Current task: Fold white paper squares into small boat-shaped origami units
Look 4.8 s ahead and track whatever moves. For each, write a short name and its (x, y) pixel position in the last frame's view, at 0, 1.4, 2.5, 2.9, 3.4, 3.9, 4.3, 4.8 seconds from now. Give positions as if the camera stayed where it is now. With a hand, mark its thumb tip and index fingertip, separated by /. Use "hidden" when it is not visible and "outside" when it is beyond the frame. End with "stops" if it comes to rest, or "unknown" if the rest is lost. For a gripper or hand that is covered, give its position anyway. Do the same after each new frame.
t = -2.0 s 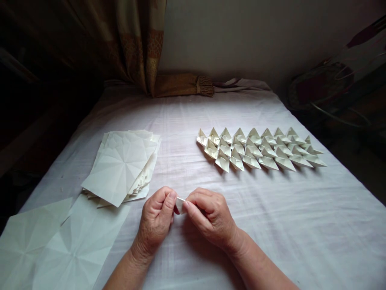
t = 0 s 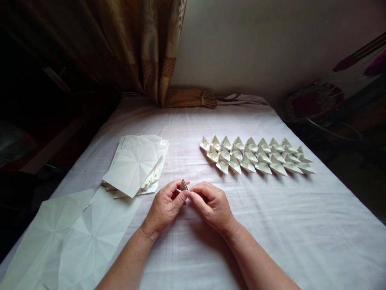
small folded white paper boat: (184, 188) (192, 190) (189, 191) (188, 188) (189, 190) (187, 188) (187, 189) (184, 198)
left hand: (189, 192)/(190, 185) (184, 194)/(190, 184) (190, 194)/(189, 187) (189, 192)/(187, 189) (190, 189)/(186, 192) (184, 184)/(182, 187) (185, 186)/(185, 185) (187, 188)/(187, 193)
right hand: (190, 194)/(189, 198) (201, 191)/(190, 184) (198, 190)/(189, 189) (196, 191)/(191, 181) (193, 192)/(190, 186) (192, 193)/(189, 195) (193, 192)/(191, 198) (190, 196)/(189, 206)

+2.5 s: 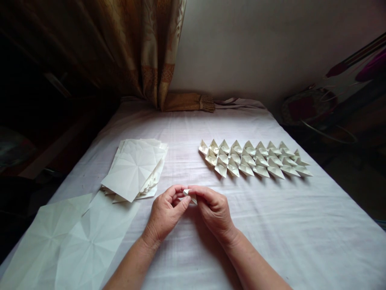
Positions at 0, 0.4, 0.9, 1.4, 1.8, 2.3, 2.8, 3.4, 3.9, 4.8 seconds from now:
small folded white paper boat: (188, 195) (187, 192) (188, 194) (186, 192) (186, 193) (183, 202) (183, 203) (185, 199) (185, 196) (187, 195)
left hand: (189, 198)/(188, 191) (188, 196)/(186, 193) (188, 193)/(185, 196) (183, 189)/(181, 191) (184, 190)/(184, 189) (186, 192)/(186, 197) (186, 192)/(184, 200) (184, 191)/(181, 200) (183, 192)/(178, 203) (187, 201)/(176, 211)
right hand: (197, 194)/(188, 193) (195, 195)/(190, 185) (192, 196)/(189, 190) (190, 197)/(188, 199) (192, 196)/(190, 202) (189, 201)/(188, 210) (189, 202)/(190, 213) (190, 199)/(191, 211) (191, 198)/(193, 209) (188, 203)/(198, 212)

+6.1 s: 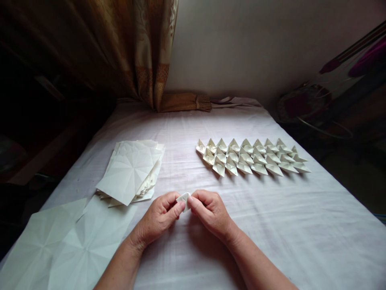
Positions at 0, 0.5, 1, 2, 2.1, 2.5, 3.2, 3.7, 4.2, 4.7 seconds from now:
small folded white paper boat: (184, 201) (186, 202) (185, 208) (183, 196) (183, 197) (183, 201) (183, 203) (187, 211) (183, 202) (184, 205)
right hand: (190, 198)/(194, 214) (191, 196)/(192, 208) (190, 198)/(194, 211) (188, 196)/(193, 209) (188, 198)/(194, 211) (188, 197)/(194, 213) (187, 200)/(190, 212) (187, 199)/(195, 215) (185, 205)/(194, 212) (190, 198)/(195, 215)

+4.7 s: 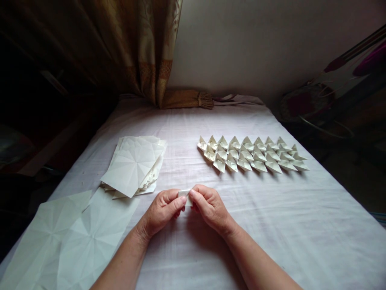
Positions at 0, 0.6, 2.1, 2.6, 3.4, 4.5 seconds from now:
small folded white paper boat: (185, 197) (186, 200) (188, 194) (188, 192) (188, 185) (187, 189)
left hand: (187, 199)/(183, 212) (185, 193)/(183, 202) (188, 191)/(187, 194) (188, 191)/(187, 192) (176, 184)/(175, 184) (183, 193)/(188, 191)
right hand: (191, 191)/(195, 207) (190, 195)/(192, 201) (189, 195)/(193, 199) (190, 192)/(191, 197) (198, 182)/(197, 185) (192, 193)/(188, 191)

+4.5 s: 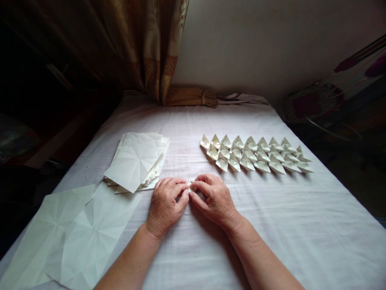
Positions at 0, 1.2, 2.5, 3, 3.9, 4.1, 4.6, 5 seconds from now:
small folded white paper boat: (189, 186) (189, 188) (189, 188) (189, 187) (189, 209) (195, 212) (190, 216) (191, 219)
left hand: (185, 191)/(190, 189) (185, 192)/(186, 194) (186, 194)/(190, 189) (185, 191)/(188, 191) (188, 214)/(188, 209) (187, 209)/(189, 207) (184, 212)/(187, 214) (186, 224)/(191, 218)
right hand: (194, 191)/(190, 189) (192, 193)/(194, 193) (194, 192)/(190, 190) (194, 187)/(193, 193) (196, 214)/(192, 206) (197, 217)/(192, 208) (196, 211)/(195, 212) (198, 223)/(194, 218)

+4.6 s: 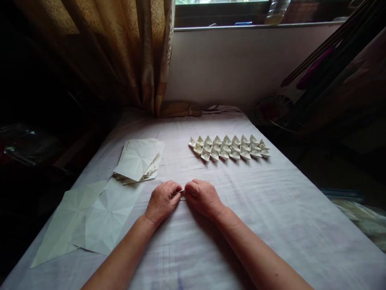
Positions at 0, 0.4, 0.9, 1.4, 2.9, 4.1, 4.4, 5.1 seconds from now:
left hand: (178, 193)/(181, 193) (180, 197)/(183, 195) (177, 200)/(183, 195) (178, 201)/(184, 195) (179, 197)/(181, 197) (179, 207)/(186, 197) (179, 207)/(186, 198) (177, 209)/(184, 200)
right hand: (187, 191)/(187, 192) (189, 197)/(185, 195) (190, 198)/(186, 197) (191, 201)/(185, 196) (191, 199)/(192, 197) (187, 187)/(190, 175) (191, 186)/(194, 173) (188, 202)/(181, 190)

